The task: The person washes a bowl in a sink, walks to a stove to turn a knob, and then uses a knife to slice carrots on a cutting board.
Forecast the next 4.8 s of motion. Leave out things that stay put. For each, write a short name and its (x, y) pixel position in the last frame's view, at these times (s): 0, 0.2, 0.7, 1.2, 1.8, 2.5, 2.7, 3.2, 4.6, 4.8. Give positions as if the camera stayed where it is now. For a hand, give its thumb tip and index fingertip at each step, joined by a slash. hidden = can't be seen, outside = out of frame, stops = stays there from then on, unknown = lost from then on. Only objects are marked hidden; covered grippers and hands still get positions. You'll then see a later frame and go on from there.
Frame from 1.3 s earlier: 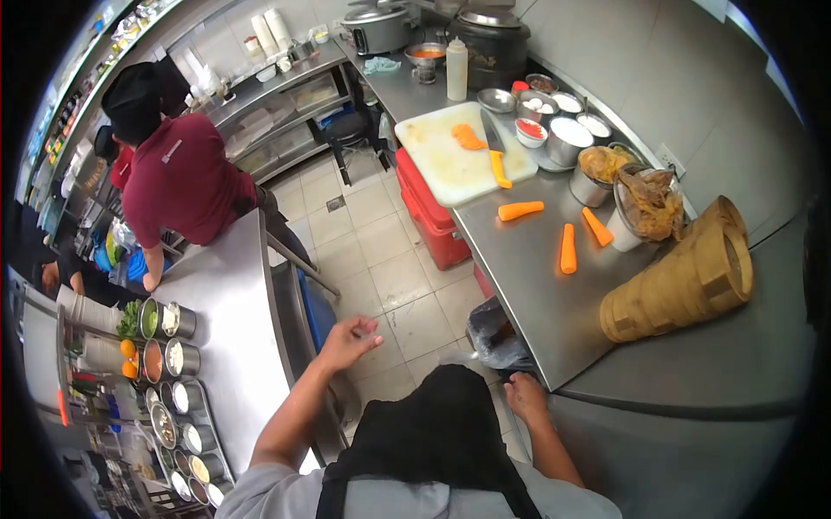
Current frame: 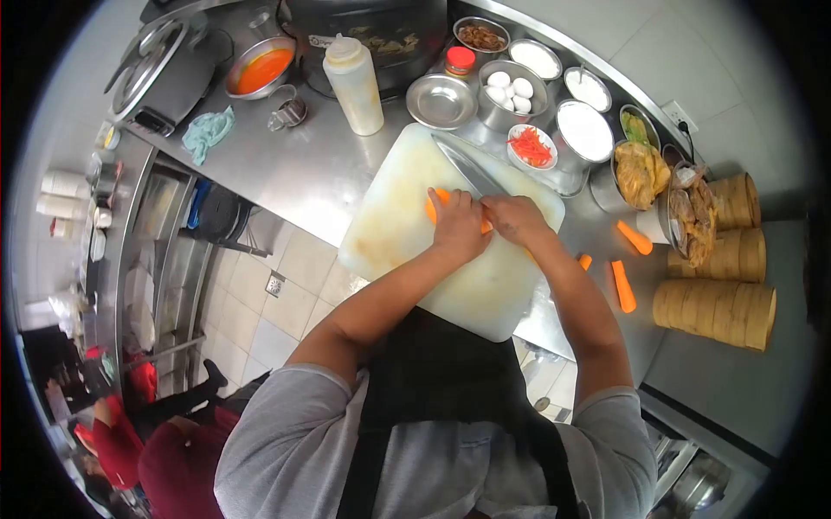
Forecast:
chef's knife with yellow handle: (488, 186) (488, 186) (488, 186) (488, 186) (488, 186) (488, 186) (488, 186) (488, 186) (502, 204) (502, 208)
stack of carrot slices: (454, 210) (456, 209) (460, 212) (458, 211) (467, 225) (464, 232) (465, 234) (462, 243) (444, 239) (443, 240)
left hand: (488, 233)/(476, 206) (484, 229)/(476, 206) (483, 232)/(475, 207) (481, 231)/(475, 209) (465, 247)/(475, 202) (472, 249)/(476, 205) (472, 249)/(473, 210) (467, 256)/(465, 218) (476, 245)/(478, 222) (475, 244)/(478, 224)
right hand: (495, 212)/(487, 206) (495, 215)/(492, 210) (497, 243)/(499, 235) (490, 216)/(491, 215) (488, 240)/(495, 216) (477, 242)/(476, 213) (478, 241)/(475, 215) (474, 248)/(471, 223) (524, 247)/(526, 221) (520, 249)/(525, 223)

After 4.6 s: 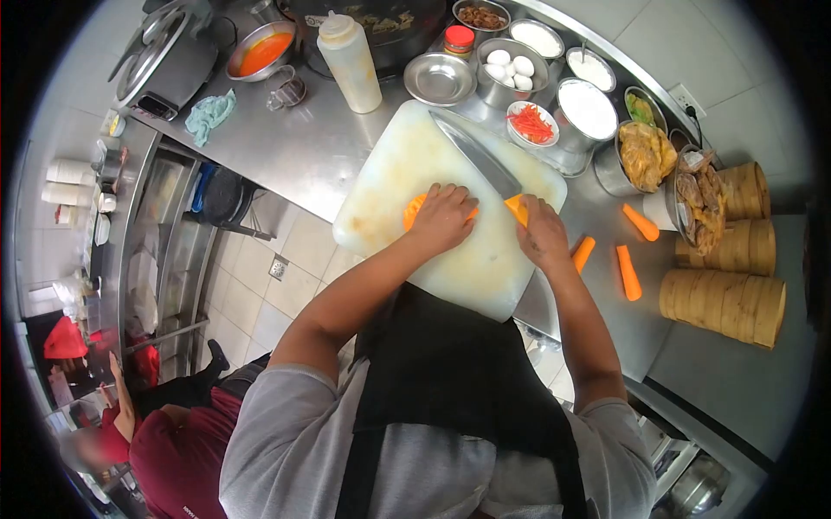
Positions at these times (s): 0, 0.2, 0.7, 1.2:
chef's knife with yellow handle: (501, 182) (501, 185) (474, 190) (467, 188)
left hand: (472, 221)/(474, 198) (471, 220)/(475, 200) (456, 217)/(465, 205) (456, 215)/(465, 203)
right hand: (522, 225)/(525, 197) (518, 225)/(524, 199) (492, 214)/(501, 208) (486, 225)/(492, 223)

